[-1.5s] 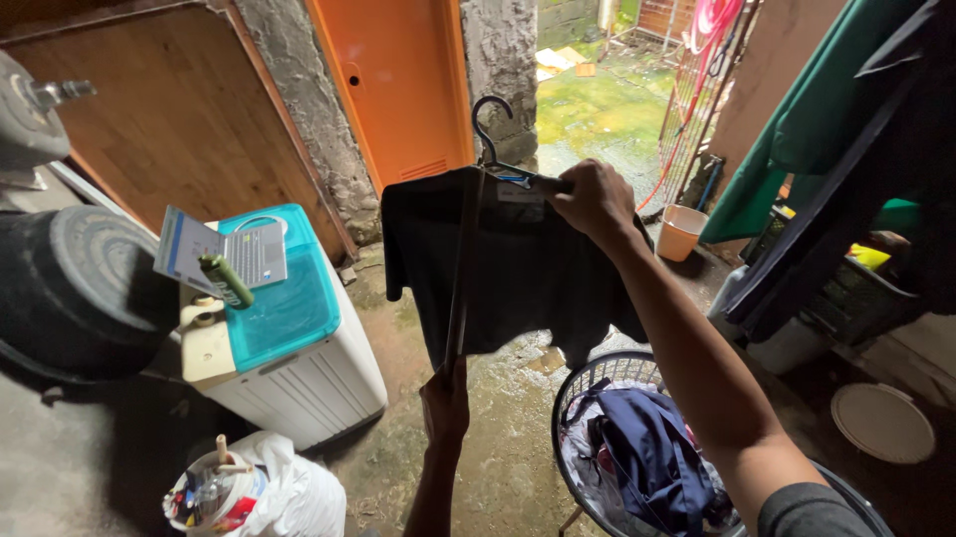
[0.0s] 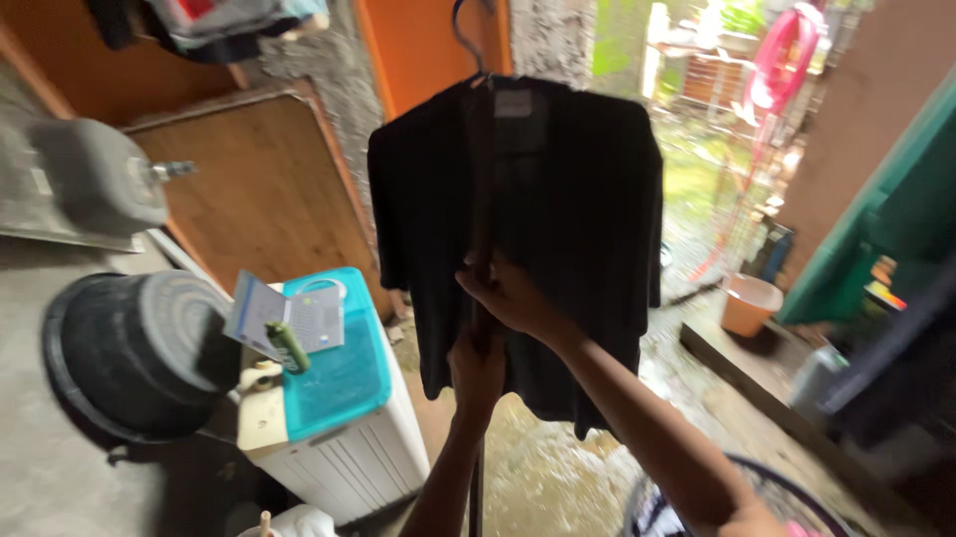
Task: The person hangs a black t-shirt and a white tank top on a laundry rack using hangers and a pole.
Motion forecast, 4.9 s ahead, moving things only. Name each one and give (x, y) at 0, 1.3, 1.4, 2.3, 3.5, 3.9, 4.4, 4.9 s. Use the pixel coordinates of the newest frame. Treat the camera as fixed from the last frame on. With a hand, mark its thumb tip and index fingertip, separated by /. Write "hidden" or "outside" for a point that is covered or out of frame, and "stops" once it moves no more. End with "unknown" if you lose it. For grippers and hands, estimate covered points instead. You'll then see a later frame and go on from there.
black t-shirt on a hanger: (523, 246) outside outside outside outside hidden hidden hidden
brown wooden pole: (480, 291) outside outside outside (230, 26) (405, 141) (598, 319) (662, 500)
left hand: (498, 327)/(491, 336) outside outside outside outside (421, 147)/(415, 164) (514, 373)/(505, 375) (550, 481)/(548, 468)
right hand: (464, 268)/(472, 263) outside outside outside outside (383, 79)/(402, 102) (551, 289)/(556, 311) (738, 490)/(726, 485)

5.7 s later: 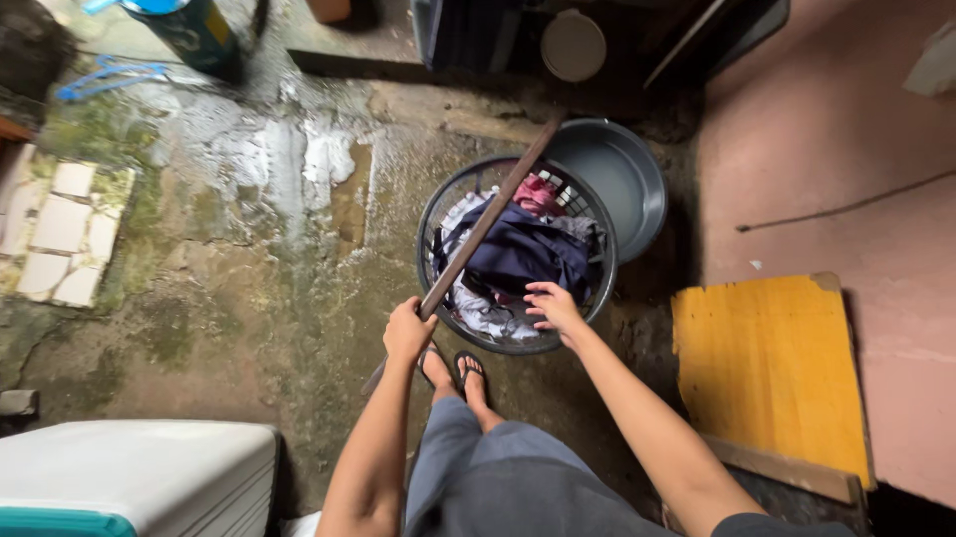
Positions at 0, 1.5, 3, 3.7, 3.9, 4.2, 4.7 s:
brown wooden pole: (469, 251) (433, 275) stops
left hand: (435, 316)/(421, 305) (466, 383)/(453, 377) outside unknown
right hand: (531, 297)/(527, 287) (492, 313)/(481, 313) outside unknown

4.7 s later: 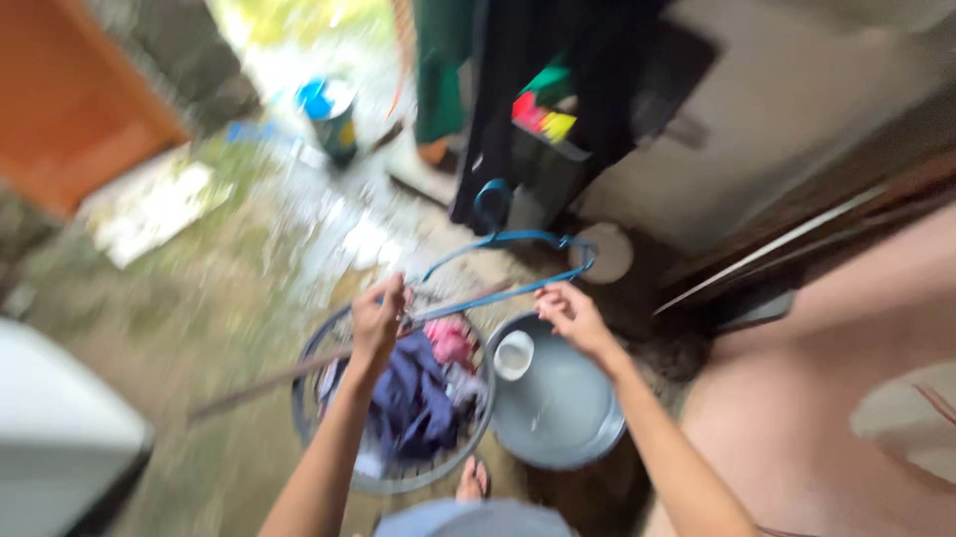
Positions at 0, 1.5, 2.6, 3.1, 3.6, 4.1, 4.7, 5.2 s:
blue plastic hanger: (500, 265) (238, 364) (247, 341) (254, 335) (283, 315) (323, 265) (283, 325) (262, 358)
white tank top: hidden (373, 374) (359, 357) (383, 372) (349, 365) (370, 353) (355, 372) (359, 406)
navy blue garment: (409, 395) (422, 416) (427, 431) stops
left hand: (402, 270)/(409, 301) (219, 434)/(231, 432) (230, 401)/(243, 407) (237, 392)/(251, 398) (266, 384)/(271, 385) (345, 357)/(344, 364) (316, 413)/(315, 407) (304, 440)/(291, 466)
right hand: (542, 306)/(538, 293) (387, 445)/(375, 420) (357, 383)/(357, 376) (414, 373)/(412, 377) (391, 335)/(379, 342) (396, 341)/(393, 349) (387, 370)/(393, 347) (392, 412)/(385, 403)

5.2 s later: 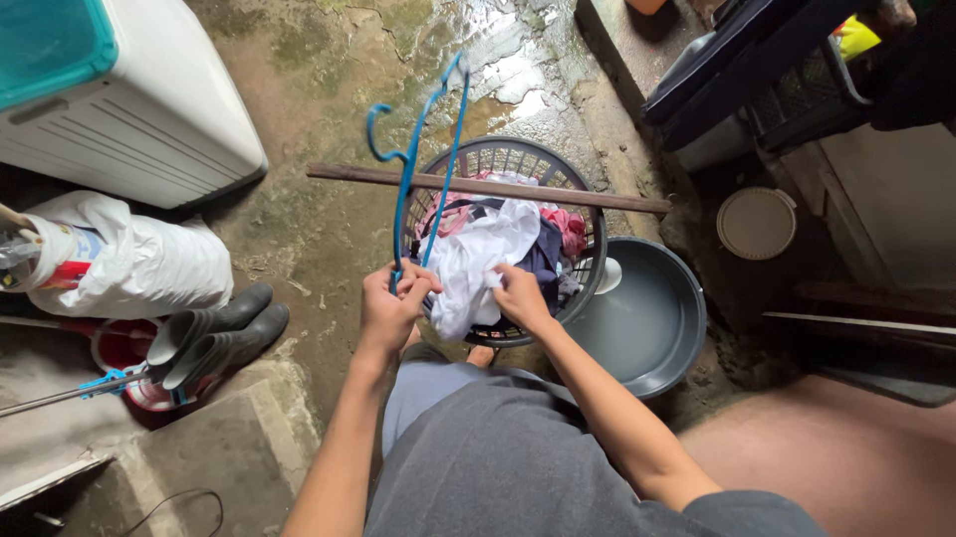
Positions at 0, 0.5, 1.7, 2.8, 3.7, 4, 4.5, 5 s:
blue plastic hanger: (429, 172) (477, 228) (430, 138) (402, 140) (529, 240) (545, 243) (525, 239) (504, 260)
white tank top: (478, 265) (511, 252) (565, 237) (499, 283) (533, 253) (543, 243) (516, 268) (493, 269)
left hand: (430, 276)/(410, 293) (395, 298)/(396, 337) (339, 259)/(351, 294) (404, 248)/(411, 289) (451, 307)/(419, 325) (468, 306)/(439, 319) (455, 290)/(432, 299) (415, 283)/(410, 278)
right hand: (494, 284)/(491, 271) (576, 240)/(570, 247) (572, 220)/(554, 189) (507, 310)/(526, 282) (645, 164)/(630, 177) (671, 148)/(660, 153) (561, 312)/(569, 278) (573, 232)/(583, 227)

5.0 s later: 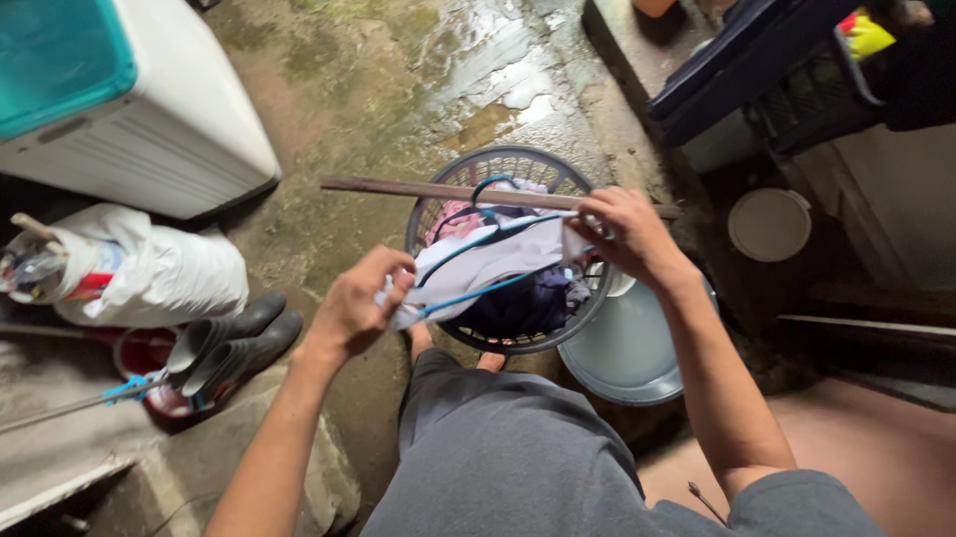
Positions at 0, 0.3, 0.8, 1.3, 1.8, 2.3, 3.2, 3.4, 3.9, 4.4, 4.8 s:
brown wooden pole: (497, 197) (497, 197) (497, 197) (497, 197) (497, 197) (484, 193) outside (395, 61) (439, 73) (432, 87) (358, 63)
blue plastic hanger: (500, 257) (500, 253) (532, 253) (518, 243) (503, 239) (523, 240) (587, 43) outside outside outside outside
white tank top: (490, 265) (489, 258) (517, 263) (509, 244) (489, 237) (496, 235) (529, 134) (510, 79) (435, 29) (453, 97) (418, 11)
left hand: (411, 281)/(407, 275) (395, 288)/(418, 275) (421, 292)/(450, 280) (430, 211)/(447, 196) (438, 187)/(455, 162) (464, 197)/(471, 180) (383, 92)/(392, 117) (413, 103)/(416, 128) (440, 113)/(415, 150) (436, 113)/(408, 151) (393, 87)/(390, 120)
right hand: (570, 227)/(581, 221) (567, 241)/(580, 233) (601, 235)/(612, 240) (586, 238)/(597, 239) (561, 254)/(580, 258) (573, 276)/(587, 290) (652, 72)/(657, 143) outside/(659, 88) outside/(602, 59) outside (339, 13)/outside

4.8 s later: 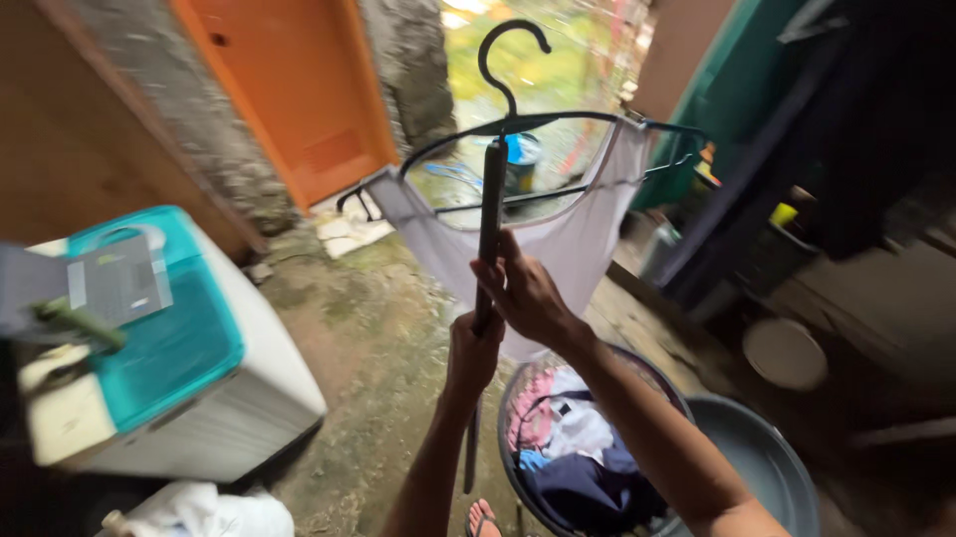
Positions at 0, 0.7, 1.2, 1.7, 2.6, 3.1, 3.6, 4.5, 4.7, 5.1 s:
brown wooden pole: (484, 298) (176, 157) outside outside outside outside outside (290, 95) (396, 200) (592, 345)
blue plastic hanger: (515, 149) outside hidden hidden hidden hidden hidden hidden hidden hidden
white tank top: (523, 254) (272, 73) outside outside outside outside outside hidden hidden hidden
left hand: (499, 308)/(496, 334) (302, 337)/(302, 342) outside outside outside unknown
right hand: (475, 270)/(495, 232) (114, 93)/(129, 12) outside outside outside outside outside (271, 107)/(284, 104) (385, 201)/(392, 200) (545, 347)/(535, 348)

